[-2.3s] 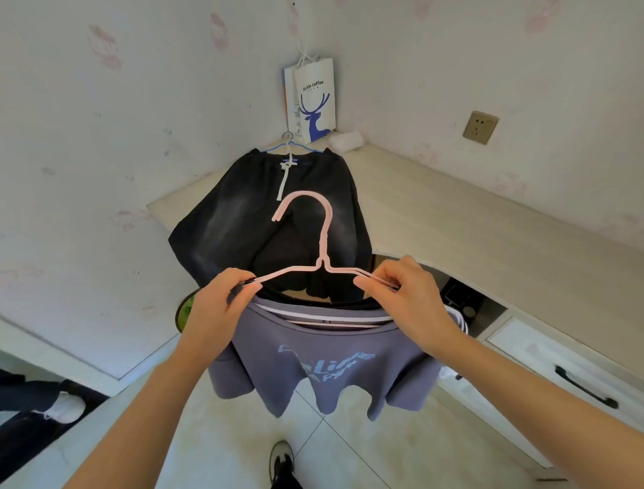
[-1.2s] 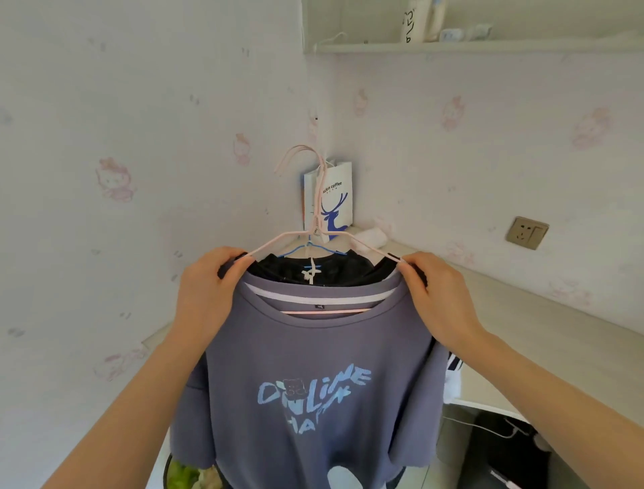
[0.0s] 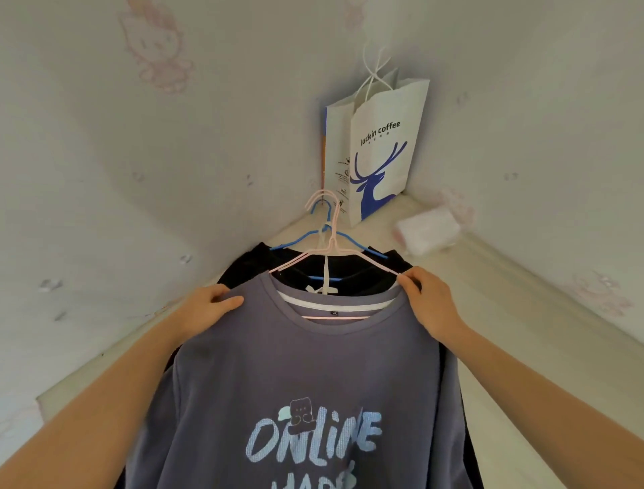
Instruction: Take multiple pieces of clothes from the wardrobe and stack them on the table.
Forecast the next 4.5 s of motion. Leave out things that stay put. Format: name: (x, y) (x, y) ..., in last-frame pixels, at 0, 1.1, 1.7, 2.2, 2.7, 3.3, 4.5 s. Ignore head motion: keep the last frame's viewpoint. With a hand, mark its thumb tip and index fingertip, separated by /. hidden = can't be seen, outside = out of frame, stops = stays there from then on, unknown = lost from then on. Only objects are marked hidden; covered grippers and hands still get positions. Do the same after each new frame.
purple printed T-shirt bundle on pink hangers: (307, 413) (313, 375) (317, 378) (317, 384) (316, 393) stops
left hand: (241, 297)/(237, 311) (264, 265)/(257, 246) (301, 284)/(296, 259) (303, 296)/(297, 269) (302, 380)/(301, 347) outside unknown
right hand: (403, 275)/(397, 283) (381, 237)/(379, 244) (380, 244)/(382, 249) (377, 278)/(386, 255) (370, 377)/(383, 343) outside unknown

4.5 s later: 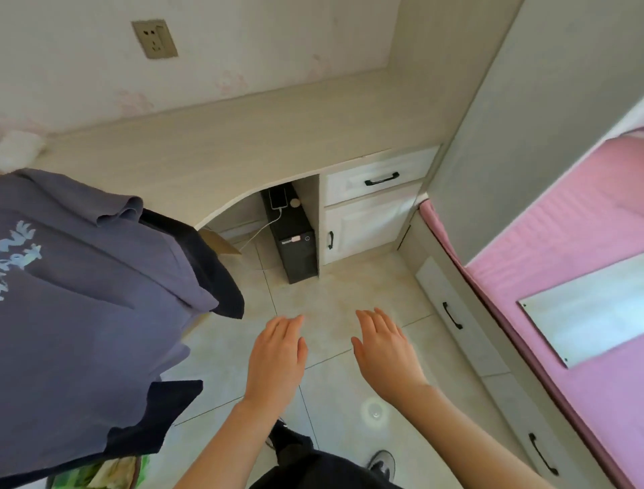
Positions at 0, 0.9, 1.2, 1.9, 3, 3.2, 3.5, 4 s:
camouflage jacket with grey lining: hidden hidden (529, 38) (529, 38) (529, 38) (529, 38) (529, 38) (512, 37)
left hand: (305, 336)/(302, 313) (571, 347)/(571, 323) (597, 281)/(597, 263) (633, 175)/(635, 162) outside outside outside outside
right hand: (352, 338)/(360, 311) (631, 386)/outside outside outside outside outside outside outside

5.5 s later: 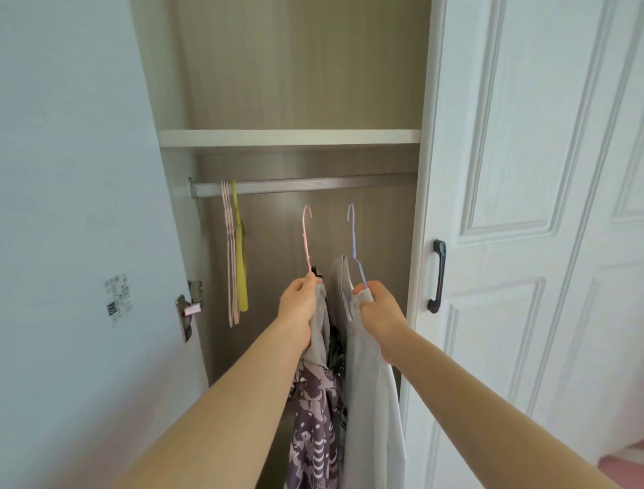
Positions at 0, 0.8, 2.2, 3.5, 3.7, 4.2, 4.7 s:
camouflage jacket with grey lining: (315, 403) outside hidden hidden hidden hidden hidden
white shirt on lavender hanger: (370, 398) outside hidden hidden hidden hidden hidden
left hand: (309, 270)/(322, 278) outside/(308, 466) unknown
right hand: (369, 302)/(353, 296) outside unknown

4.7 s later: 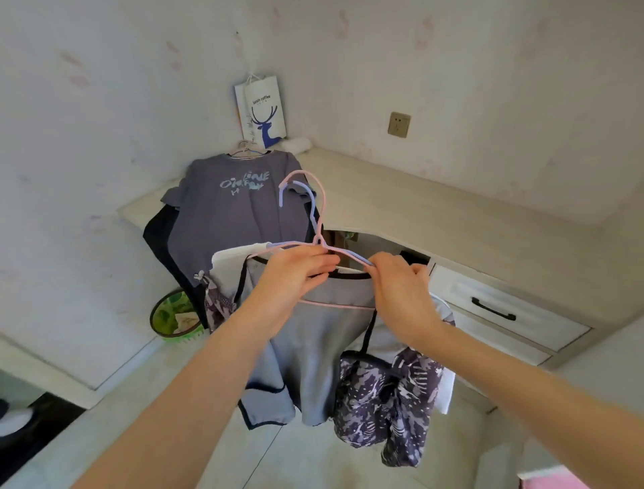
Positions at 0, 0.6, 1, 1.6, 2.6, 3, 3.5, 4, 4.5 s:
camouflage jacket with grey lining: (327, 348) (314, 307) (280, 283) (241, 242) (239, 159) (246, 178) (257, 210) (261, 213) (260, 215)
white shirt on lavender hanger: (444, 383) (300, 239) (375, 265) (326, 233) hidden hidden (318, 185) (322, 187) (326, 189)
left hand: (326, 257)/(334, 249) (246, 250)/(239, 233) (209, 207)/(211, 212) (171, 159)/(172, 163) (183, 69)/(180, 75) (200, 104)/(197, 110) (219, 149)/(216, 153) (222, 151)/(217, 155) (222, 163)/(214, 155)
right hand: (374, 262)/(372, 276) (352, 215)/(351, 227) (311, 185)/(311, 193) (295, 176)/(286, 156) (267, 69)/(268, 72) (266, 102)/(270, 106) (270, 144)/(272, 147) stops

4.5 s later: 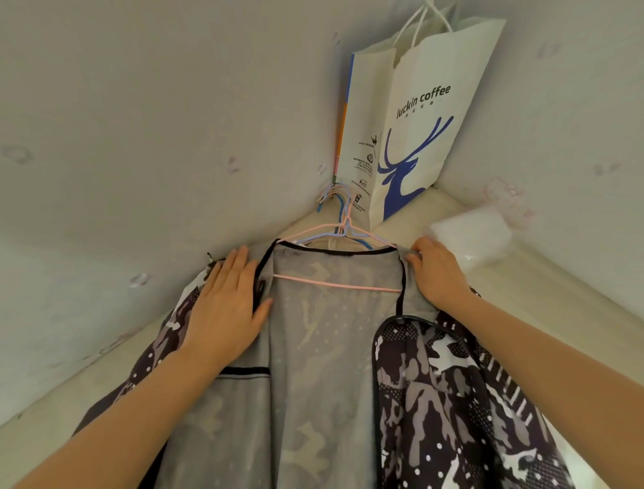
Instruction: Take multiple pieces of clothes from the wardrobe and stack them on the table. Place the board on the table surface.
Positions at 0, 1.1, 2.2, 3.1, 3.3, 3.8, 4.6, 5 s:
camouflage jacket with grey lining: (337, 383) (305, 441) (305, 441) (305, 441) (305, 441) (305, 441) hidden hidden
white shirt on lavender hanger: (569, 459) (541, 403) (541, 403) (541, 403) (541, 403) (541, 403) hidden hidden
left hand: (267, 298)/(250, 264) (312, 359)/(304, 322) outside unknown
right hand: (411, 251)/(416, 259) (417, 352)/(425, 311) outside unknown

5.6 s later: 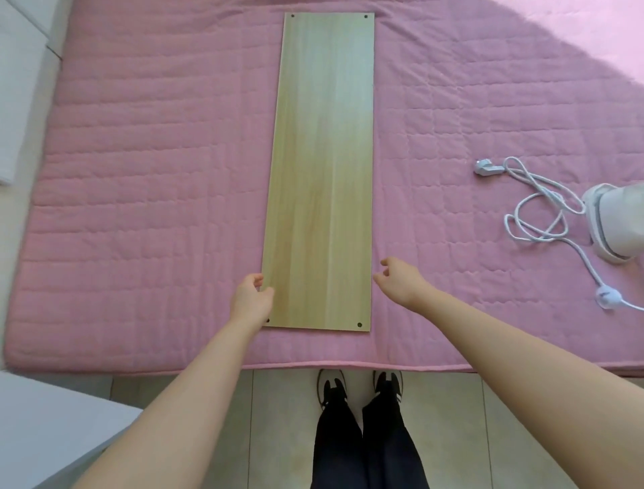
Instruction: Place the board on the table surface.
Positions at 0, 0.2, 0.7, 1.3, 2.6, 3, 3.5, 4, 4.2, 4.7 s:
long wooden board: (322, 166) (322, 161) (322, 174) (320, 237) (324, 313) (326, 294) (352, 309) (361, 316) (347, 332) (312, 404)
left hand: (268, 288)/(260, 275) (273, 279)/(256, 267) (277, 296)/(258, 279) (261, 325)/(254, 315) (282, 324)/(265, 310) (283, 330)/(275, 322) (335, 357)/(313, 335) (373, 396)/(356, 370) (368, 453)/(355, 420) outside
right hand: (378, 273)/(386, 262) (365, 269)/(374, 263) (356, 280)/(366, 283) (365, 324)/(361, 328) (368, 332)/(369, 332) (355, 289)/(335, 267) (349, 295)/(328, 301) (398, 291)/(377, 315) (396, 320)/(372, 347) outside

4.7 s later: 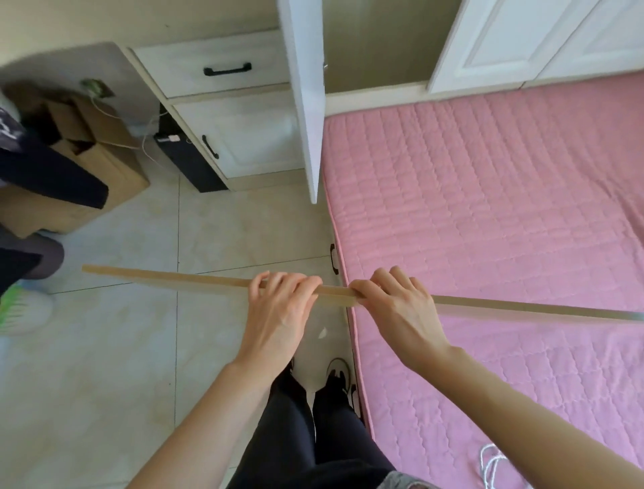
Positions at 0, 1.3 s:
long wooden board: (342, 297) outside
left hand: (310, 295)/(315, 286) outside
right hand: (368, 297)/(360, 288) outside

